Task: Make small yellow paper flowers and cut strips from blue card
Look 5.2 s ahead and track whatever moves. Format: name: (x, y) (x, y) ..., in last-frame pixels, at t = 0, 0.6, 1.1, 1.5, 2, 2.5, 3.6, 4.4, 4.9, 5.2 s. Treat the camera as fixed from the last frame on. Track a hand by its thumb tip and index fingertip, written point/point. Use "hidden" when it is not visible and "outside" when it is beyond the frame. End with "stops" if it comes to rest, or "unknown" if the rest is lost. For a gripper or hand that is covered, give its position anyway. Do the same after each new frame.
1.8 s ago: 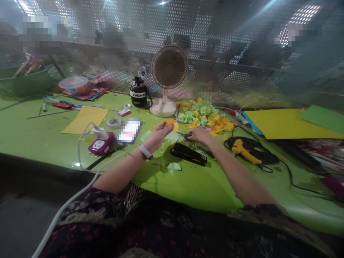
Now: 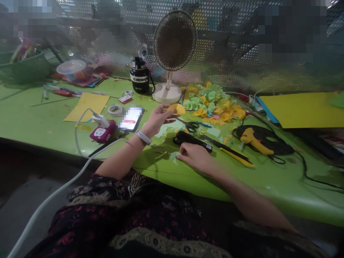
yellow paper petal piece: (179, 109) (189, 126) (189, 127) (190, 127) (190, 129) (190, 128) (182, 123) (176, 135) stops
light green paper petal piece: (176, 156) (193, 128) (194, 129) (194, 129) (194, 130) (194, 129) (183, 121) (175, 133) (175, 132) hidden
left hand: (177, 109)/(173, 108) (194, 128)/(194, 126) (193, 128)/(192, 128) (193, 128)/(190, 128) (192, 131)/(188, 132) (193, 130)/(189, 132) (179, 121)/(175, 121) (178, 139)/(174, 138) stops
right hand: (177, 156)/(182, 155) (196, 125)/(199, 130) (195, 127)/(200, 130) (195, 127)/(200, 123) (194, 128)/(198, 126) (194, 128)/(198, 128) (192, 127)/(194, 128) (185, 142)/(184, 135) (185, 131)/(187, 128) (177, 117)/(180, 116)

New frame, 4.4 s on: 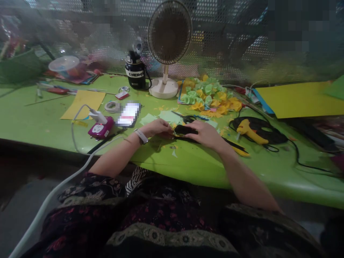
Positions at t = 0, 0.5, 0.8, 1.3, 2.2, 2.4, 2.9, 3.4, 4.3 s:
right hand: (183, 135)/(182, 129) (183, 124)/(184, 122) (174, 111)/(177, 110) (170, 114)/(171, 113) (171, 115)/(172, 117) (171, 115)/(172, 118) stops

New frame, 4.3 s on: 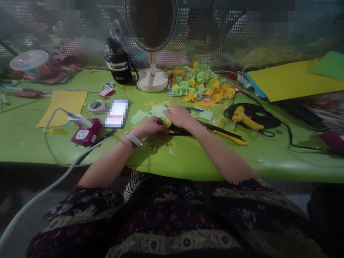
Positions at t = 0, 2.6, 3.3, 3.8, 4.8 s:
yellow paper petal piece: (167, 122) hidden (168, 123) (168, 105) (167, 104)
light green paper petal piece: (167, 120) hidden hidden (169, 110) (169, 105)
left hand: (172, 130)/(166, 128) (184, 105)/(184, 99) (169, 128)/(169, 124) (165, 103)/(163, 106) (166, 102)/(165, 101)
right hand: (164, 110)/(165, 116) (167, 108)/(165, 109) (173, 119)/(171, 121) (175, 103)/(174, 105) (169, 106)/(173, 108)

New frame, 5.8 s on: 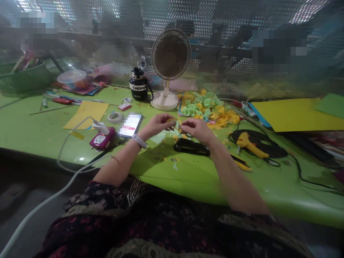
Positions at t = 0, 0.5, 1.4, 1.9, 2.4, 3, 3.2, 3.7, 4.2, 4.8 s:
light green paper petal piece: (177, 125) (178, 128) (178, 128) (177, 129) (176, 126) (178, 124) (177, 124) hidden hidden (177, 117)
left hand: (177, 123)/(175, 122) (178, 126)/(178, 124) (179, 133)/(182, 123) (180, 134)/(181, 123) (179, 131)/(179, 120) (179, 128)/(179, 117) stops
right hand: (179, 127)/(180, 128) (179, 130)/(181, 131) (179, 131)/(179, 126) (178, 132)/(177, 126) (178, 129)/(177, 125) (179, 128)/(174, 117) (180, 127)/(176, 114) stops

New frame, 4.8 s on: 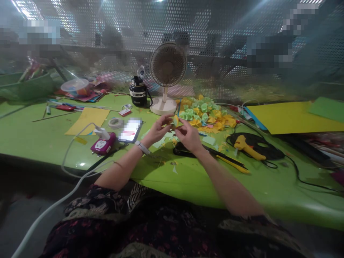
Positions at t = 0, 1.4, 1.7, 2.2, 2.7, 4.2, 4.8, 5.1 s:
right hand: (175, 130)/(175, 118) (178, 126)/(178, 118) (178, 127)/(178, 117) (180, 126)/(179, 121) (180, 126)/(179, 126) (173, 130)/(171, 121) (177, 127)/(175, 115) (180, 127)/(177, 120)

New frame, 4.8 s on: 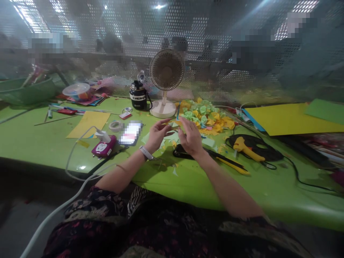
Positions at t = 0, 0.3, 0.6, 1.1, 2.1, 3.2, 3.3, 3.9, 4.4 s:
left hand: (172, 124)/(170, 120) (175, 127)/(173, 123) (174, 128)/(174, 126) (170, 122)/(170, 115) (172, 124)/(172, 120) (174, 128)/(174, 126) stops
right hand: (177, 130)/(175, 117) (180, 129)/(177, 123) (179, 129)/(176, 129) (182, 125)/(181, 125) (181, 127)/(180, 126) (184, 123)/(184, 123) (184, 123)/(183, 124) (182, 127)/(182, 123) (181, 131)/(177, 128)

